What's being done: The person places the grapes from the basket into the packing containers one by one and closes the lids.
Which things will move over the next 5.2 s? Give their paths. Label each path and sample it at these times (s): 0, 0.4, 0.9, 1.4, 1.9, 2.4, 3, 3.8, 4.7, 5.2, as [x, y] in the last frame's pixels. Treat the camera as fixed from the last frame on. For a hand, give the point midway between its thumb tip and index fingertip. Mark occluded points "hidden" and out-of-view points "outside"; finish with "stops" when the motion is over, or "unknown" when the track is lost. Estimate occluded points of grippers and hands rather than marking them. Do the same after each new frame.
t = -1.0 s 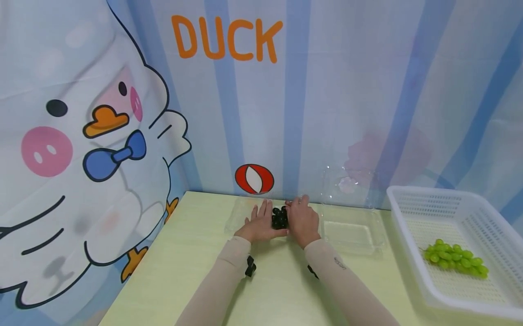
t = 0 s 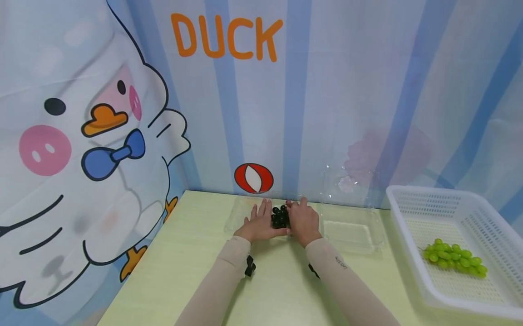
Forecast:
red grape bunch: [288, 206] [288, 205] [288, 206] [288, 206] [289, 207] [289, 209] [290, 212] [295, 217] stops
right hand: [288, 205] [288, 205] [288, 206] [287, 204] [290, 207] [290, 208] [290, 212] [292, 206] [303, 201] [309, 199]

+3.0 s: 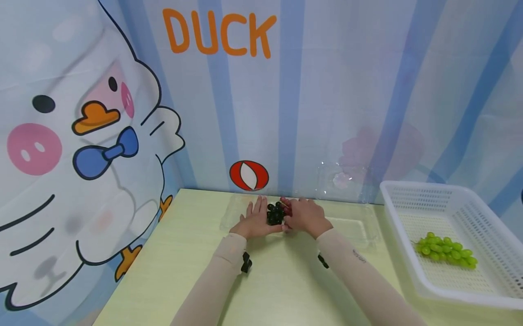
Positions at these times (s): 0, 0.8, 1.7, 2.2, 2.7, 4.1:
right hand: [285, 209] [287, 202] [298, 197] [304, 195] [310, 194] [335, 192]

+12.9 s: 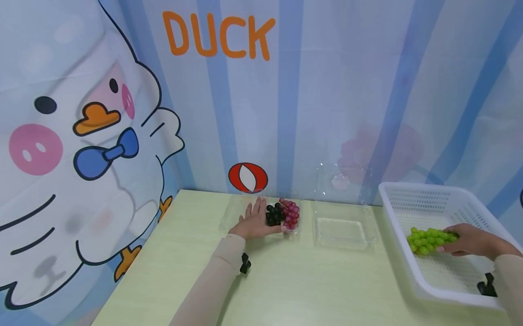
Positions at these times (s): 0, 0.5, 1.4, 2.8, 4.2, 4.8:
green grape bunch: [431, 241] [430, 239] [430, 237] [436, 212] [405, 199] [389, 202]
right hand: [423, 233] [422, 230] [422, 226] [435, 208] [399, 199] [383, 202]

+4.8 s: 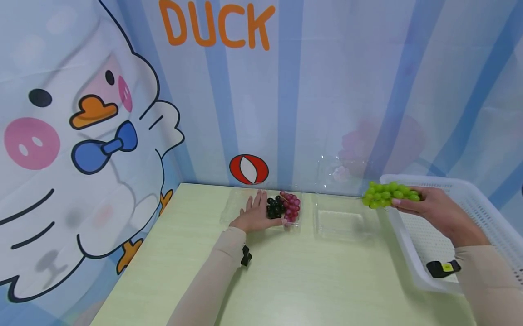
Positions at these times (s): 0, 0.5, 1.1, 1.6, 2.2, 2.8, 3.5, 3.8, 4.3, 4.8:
green grape bunch: [390, 195] [374, 197] [361, 201] [355, 203] [350, 207] [343, 209] [344, 211] [342, 214] [343, 217] [343, 218]
right hand: [384, 194] [369, 195] [358, 197] [352, 198] [350, 202] [341, 205] [340, 208] [338, 210] [340, 212] [344, 211]

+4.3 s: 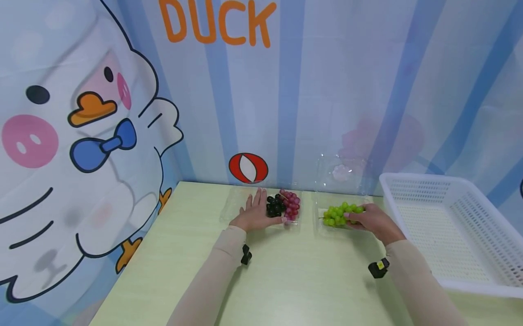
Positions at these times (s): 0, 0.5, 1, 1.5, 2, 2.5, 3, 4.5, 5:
right hand: [340, 210] [344, 209] [345, 214] [343, 213] [342, 213] [342, 213] [343, 212] [335, 196] [324, 189]

